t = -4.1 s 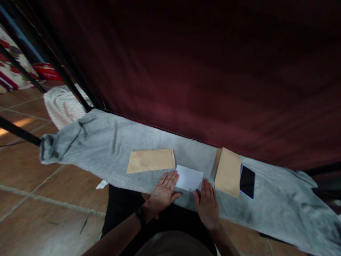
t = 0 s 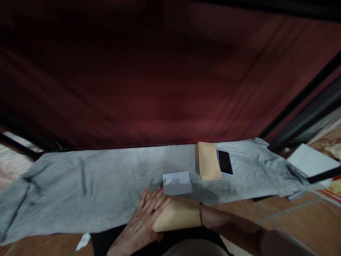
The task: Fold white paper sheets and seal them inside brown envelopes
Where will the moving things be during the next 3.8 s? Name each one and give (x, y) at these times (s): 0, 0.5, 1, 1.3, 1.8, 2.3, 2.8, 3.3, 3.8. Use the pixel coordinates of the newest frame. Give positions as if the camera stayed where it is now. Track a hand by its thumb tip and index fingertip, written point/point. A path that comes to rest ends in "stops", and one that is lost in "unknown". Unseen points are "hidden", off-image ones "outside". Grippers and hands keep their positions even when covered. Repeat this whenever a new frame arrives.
brown envelope: (172, 214) (168, 208) (149, 196) (139, 198) (138, 197) (139, 195) (138, 194) (138, 192) (143, 190)
folded white paper: (177, 183) (177, 183) (177, 183) (177, 183) (176, 184) (185, 172) (177, 178) (177, 178) (180, 178)
left hand: (158, 227)/(169, 201) (162, 216)/(172, 196) (146, 204)/(148, 182) (138, 207)/(137, 184) (137, 208)/(137, 184) (138, 205)/(139, 181) (139, 204)/(139, 181) (140, 199)/(141, 177) (146, 200)/(149, 175)

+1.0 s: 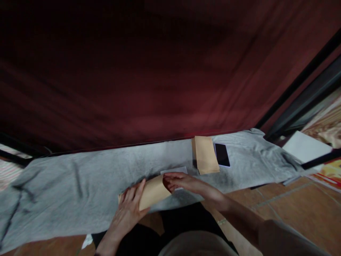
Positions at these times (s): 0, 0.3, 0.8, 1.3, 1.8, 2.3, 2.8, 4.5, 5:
brown envelope: (146, 195) (137, 197) (136, 196) (136, 194) (135, 194) (135, 192) (140, 189) (158, 182) (159, 180)
folded white paper: (175, 177) (175, 179) (174, 180) (182, 168) (174, 175) (174, 175) (177, 174) (179, 170) (179, 169)
left hand: (144, 203)/(144, 181) (137, 206)/(134, 184) (136, 207)/(133, 184) (137, 204)/(136, 180) (138, 203)/(135, 180) (138, 198)/(137, 176) (144, 198)/(145, 174) (154, 194)/(153, 178) (152, 191)/(150, 174)
right hand: (169, 179)/(166, 175) (184, 177)/(189, 169) (185, 179)/(186, 176) (192, 167)/(196, 168) (184, 171)/(187, 173) (183, 170)/(187, 174) (183, 170)/(183, 171) (178, 177)/(176, 175) (179, 174)/(179, 170)

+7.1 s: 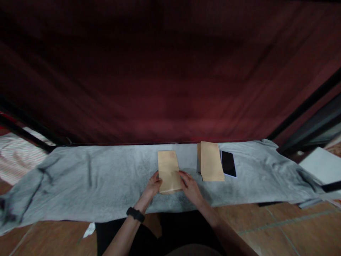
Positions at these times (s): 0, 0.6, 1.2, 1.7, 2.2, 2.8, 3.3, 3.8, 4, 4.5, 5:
left hand: (164, 182)/(165, 172) (178, 158)/(178, 151) (178, 171)/(179, 162) (170, 192)/(175, 181) (166, 201)/(174, 191) (166, 200)/(173, 190) (166, 201)/(174, 192) (168, 203)/(173, 192) (166, 203)/(172, 193) (173, 174)/(176, 166) (167, 195)/(171, 182)
right hand: (181, 181)/(177, 173) (177, 185)/(172, 179) (178, 186)/(173, 180) (181, 184)/(175, 182) (172, 160)/(172, 152) (176, 162)/(176, 154) (164, 169)/(162, 160) (167, 187)/(163, 176) (173, 200)/(168, 184) (176, 206)/(171, 189) (176, 205)/(171, 189)

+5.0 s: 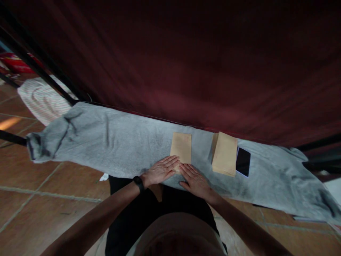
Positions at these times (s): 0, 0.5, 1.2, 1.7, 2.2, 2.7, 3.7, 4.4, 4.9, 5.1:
left hand: (175, 173)/(180, 162) (174, 176)/(178, 167) (174, 169)/(178, 167) (168, 172)/(175, 170) (171, 176)/(182, 171) (180, 169)/(186, 165) (178, 171)/(179, 174) (190, 147)/(193, 140) (185, 165)/(193, 158) (183, 178)/(190, 166)
right hand: (181, 184)/(179, 169) (181, 181)/(178, 169) (183, 172)/(178, 166) (186, 181)/(183, 170) (191, 174)/(188, 165) (192, 161)/(185, 161) (181, 179)/(181, 167) (183, 176)/(180, 166) (189, 176)/(182, 170) (191, 174)/(184, 168)

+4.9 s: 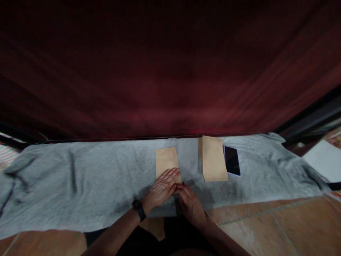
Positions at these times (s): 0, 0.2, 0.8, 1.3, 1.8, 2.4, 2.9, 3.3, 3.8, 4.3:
left hand: (175, 186)/(181, 175) (176, 204)/(181, 187) (175, 213)/(181, 194) (175, 215)/(181, 195) (175, 187)/(177, 172) (177, 183)/(178, 170) (173, 218)/(176, 194) (169, 222)/(173, 196) (158, 220)/(162, 198) (160, 217)/(163, 198)
right hand: (182, 198)/(173, 193) (183, 195)/(175, 191) (170, 164)/(169, 154) (178, 191)/(173, 178) (183, 211)/(178, 193) (183, 209)/(177, 192) (180, 208)/(174, 192) (177, 211)/(174, 194) (185, 207)/(181, 192) (169, 209)/(168, 191)

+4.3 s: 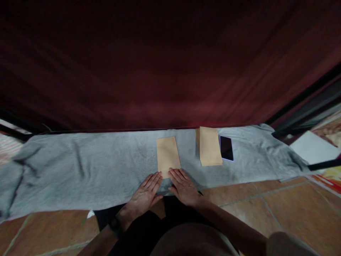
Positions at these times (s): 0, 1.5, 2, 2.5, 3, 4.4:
brown envelope: (168, 156) (168, 156) (168, 156) (168, 156) (167, 156) (209, 145)
left hand: (161, 195)/(163, 180) (179, 157)/(178, 147) (177, 177)/(178, 164) (169, 190)/(170, 173) (163, 185)/(160, 172) (182, 181)/(186, 173)
right hand: (170, 188)/(168, 174) (176, 187)/(174, 173) (177, 187)/(174, 176) (179, 186)/(176, 173) (180, 172)/(179, 168) (232, 155)/(232, 152)

